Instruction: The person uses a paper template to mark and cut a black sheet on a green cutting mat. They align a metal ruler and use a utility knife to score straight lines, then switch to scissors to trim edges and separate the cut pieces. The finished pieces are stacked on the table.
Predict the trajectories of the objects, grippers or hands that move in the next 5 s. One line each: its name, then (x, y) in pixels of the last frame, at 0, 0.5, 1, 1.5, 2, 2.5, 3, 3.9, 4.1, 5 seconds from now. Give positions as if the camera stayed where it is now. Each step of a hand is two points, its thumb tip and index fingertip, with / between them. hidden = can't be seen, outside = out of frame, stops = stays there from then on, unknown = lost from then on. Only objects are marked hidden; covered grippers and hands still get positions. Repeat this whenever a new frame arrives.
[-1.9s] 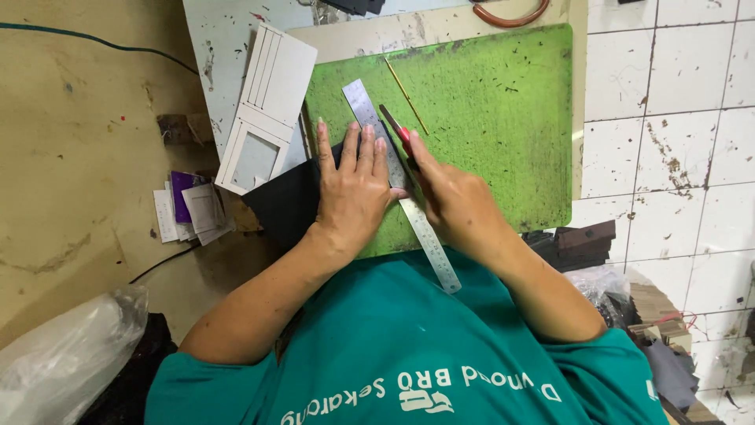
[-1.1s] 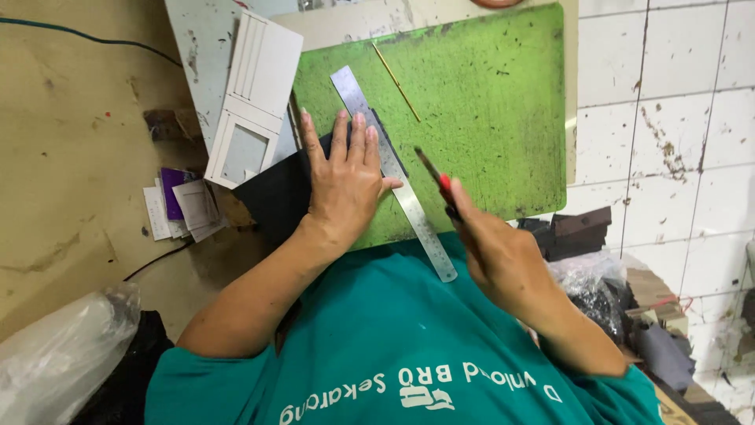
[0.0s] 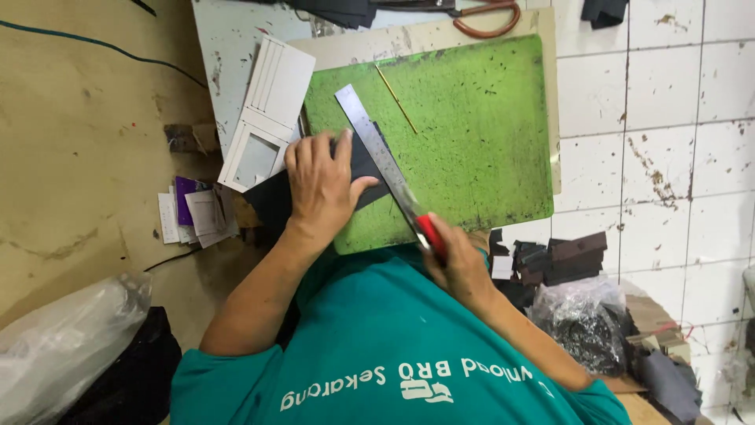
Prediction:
black wallet panel with card slots: (313, 187) (347, 183) (331, 164) (312, 164) (332, 170) (347, 183) (351, 186) (360, 196) (361, 195) (352, 163)
metal ruler: (382, 163) (448, 127) (455, 132) stops
red utility knife: (427, 230) (465, 176) (467, 155) stops
scissors with brown handles: (454, 13) (454, 13) outside (454, 73) (432, 227) (431, 218) (432, 217) (435, 206) (436, 214) (502, 121)
left hand: (371, 184)/(346, 134) (365, 162)/(355, 142) (353, 138)/(359, 91) (334, 131)/(339, 73) (353, 146)/(362, 96) (369, 164)/(376, 116) (373, 162)/(384, 114) (382, 179)/(390, 129) (382, 179)/(389, 126) (365, 130)/(370, 92)
right hand: (420, 248)/(426, 213) (461, 197)/(478, 167) (510, 18)/outside (494, 124)/(474, 58) (429, 256)/(419, 237) (423, 243)/(413, 219) (419, 234)/(414, 216) (428, 223)/(419, 216) (427, 227)/(419, 220) (498, 141)/(505, 107)

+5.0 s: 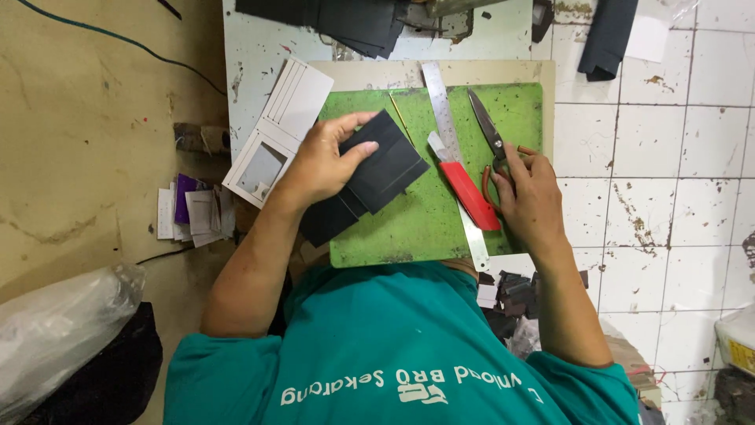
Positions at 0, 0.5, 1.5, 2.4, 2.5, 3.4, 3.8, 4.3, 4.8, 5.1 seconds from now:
black wallet panel with card slots: (357, 181) (356, 165) (356, 143) (356, 143) (356, 142) (356, 144) (355, 144) (355, 143) (360, 156) (360, 176)
red utility knife: (465, 187) (456, 178) (393, 198) (398, 216) (398, 214) (403, 204) (403, 205) (407, 211) (464, 178) (463, 171)
left hand: (373, 152)/(382, 118) (369, 125)/(368, 90) (357, 175)/(353, 139) (358, 176)/(354, 139) (356, 175)/(353, 140) (357, 178)/(354, 141) (356, 176)/(353, 141) (356, 176)/(353, 141) (375, 162)/(345, 119) (369, 170)/(342, 148)
right hand: (495, 175)/(504, 145) (437, 194)/(469, 156) (401, 231)/(398, 194) (417, 246)/(399, 211) (417, 241)/(400, 206) (408, 228)/(403, 195) (407, 228)/(401, 194) (425, 234)/(404, 200) (456, 202)/(454, 168) (443, 199)/(453, 175)

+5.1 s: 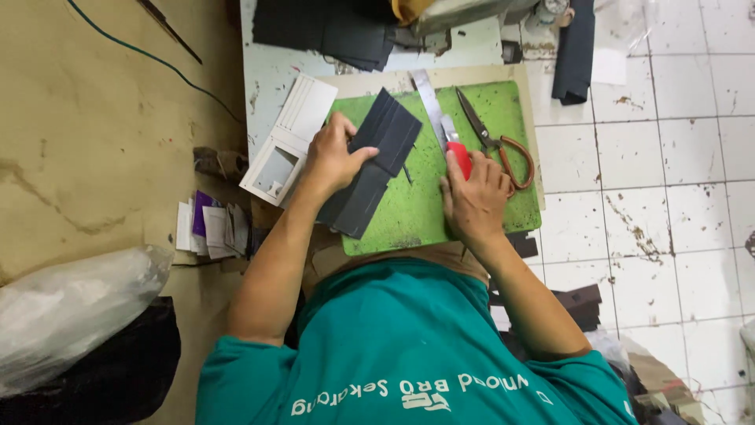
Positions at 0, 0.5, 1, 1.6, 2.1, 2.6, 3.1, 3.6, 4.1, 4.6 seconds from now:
black wallet panel with card slots: (368, 163) (338, 139) (339, 140) (368, 162) (359, 177) (350, 162) (357, 163) (363, 169) stops
red utility knife: (459, 157) (468, 171) (468, 171) (468, 171) (468, 171) (468, 171) (468, 171) (468, 171) (466, 158) (475, 186)
thin black offcut strip: (406, 172) (391, 141) (433, 132) (438, 67) stops
left hand: (375, 157)/(350, 138) (327, 121)/(325, 115) (318, 131)/(316, 125) (363, 178)/(351, 163) (359, 173)/(346, 151) (370, 162)/(356, 146) (351, 155)/(288, 122) (381, 184)/(369, 154) stops
right hand: (444, 178)/(451, 155) (400, 174)/(407, 175) (431, 140)/(440, 137) (400, 177)/(406, 161) (386, 185)/(389, 186) (375, 171)/(381, 172) (381, 168)/(382, 170) (389, 167)/(395, 172) (451, 170)/(471, 147) (476, 197)/(474, 175)

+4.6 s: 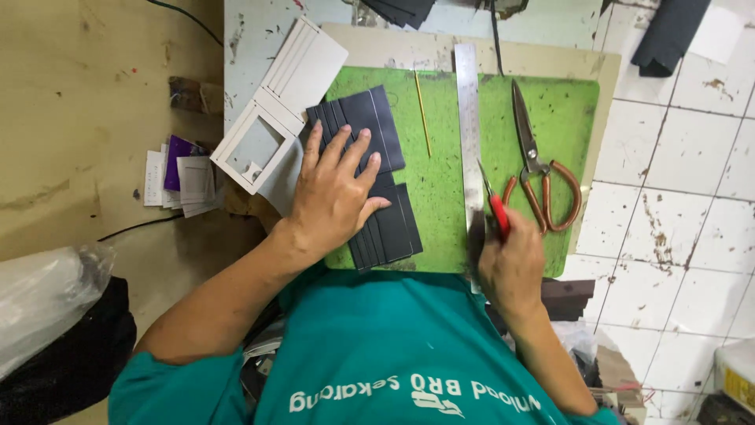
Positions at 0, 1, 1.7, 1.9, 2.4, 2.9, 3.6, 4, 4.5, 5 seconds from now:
metal ruler: (471, 163) (466, 179) (382, 171) (380, 171) (381, 172) (378, 173) (379, 173) (380, 175) (380, 174) (384, 183)
red utility knife: (499, 214) (489, 293) (404, 288) (401, 287) (401, 289) (402, 299) (404, 298) (404, 297) (404, 296) (442, 287)
left hand: (387, 204)/(378, 161) (390, 209)/(380, 155) (391, 213)/(370, 131) (391, 214)/(370, 131) (391, 212)/(370, 133) (392, 214)/(369, 128) (392, 215)/(369, 129) (391, 216)/(370, 130) (393, 215)/(370, 129) (403, 230)/(382, 152)
right hand: (496, 233)/(501, 210) (451, 287)/(475, 255) (407, 289)/(411, 253) (404, 288)/(408, 251) (406, 291)/(409, 252) (405, 296)/(413, 258) (401, 296)/(416, 257) (403, 300)/(415, 259) (402, 303)/(415, 259) (432, 292)/(441, 262)

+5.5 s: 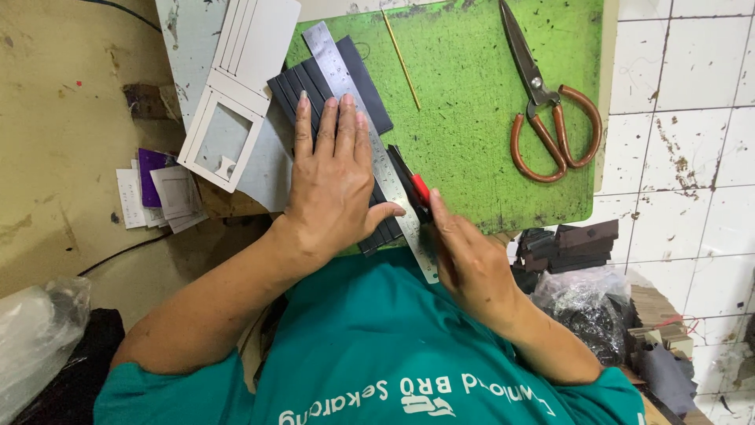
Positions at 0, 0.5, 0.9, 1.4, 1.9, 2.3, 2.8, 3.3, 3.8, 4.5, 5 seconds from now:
red utility knife: (421, 191) (415, 191) (448, 263) (435, 205) (418, 193) (431, 226) (468, 247) (419, 193) (421, 205) (384, 103) (365, 78)
right hand: (436, 238)/(435, 195) (450, 245)/(428, 198) (474, 314)/(460, 274) (456, 256)/(455, 214) (439, 241)/(430, 198) (459, 283)/(444, 233) (484, 299)/(485, 255) (432, 241)/(433, 200) (460, 263)/(434, 209) (408, 158)/(394, 102) (396, 130)/(372, 78)

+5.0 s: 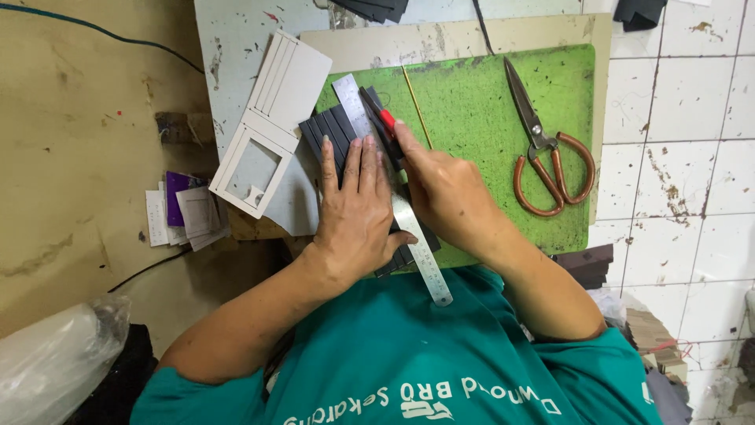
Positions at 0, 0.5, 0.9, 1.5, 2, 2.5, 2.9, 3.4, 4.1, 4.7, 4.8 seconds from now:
black wallet panel with card slots: (368, 182) (366, 179) (366, 178) (367, 184) (365, 179) (368, 189) (370, 193) (344, 198) (333, 230) (345, 241) (341, 246)
metal ruler: (393, 190) (394, 176) (393, 179) (384, 199) (388, 180) (399, 242) (411, 271) (440, 261) (433, 277) stops
red utility knife: (389, 124) (418, 185) (422, 197) (381, 124) (412, 187) (443, 255) (474, 284) (443, 281) (476, 259) stops
scissors with brown handles: (540, 143) (540, 143) (540, 143) (540, 143) (540, 143) (540, 143) (540, 143) (540, 143) (542, 150) (439, 300) (438, 299)
left hand: (414, 244)/(382, 158) (411, 242)/(385, 155) (412, 243)/(384, 156) (415, 245)/(382, 159) (409, 242)/(384, 156) (414, 237)/(383, 159) (373, 188)/(318, 169) (329, 197)/(311, 193) (337, 220)/(290, 200) (351, 249)/(302, 219) (351, 254)/(300, 234)
right hand: (414, 169)/(395, 125) (444, 244)/(421, 196) (448, 251)/(426, 204) (412, 160)/(397, 113) (439, 241)/(420, 193) (408, 267)/(443, 212) (433, 263)/(470, 225) (431, 251)/(445, 222) (537, 185)/(553, 146) (423, 322)/(442, 323) (421, 318)/(443, 324)

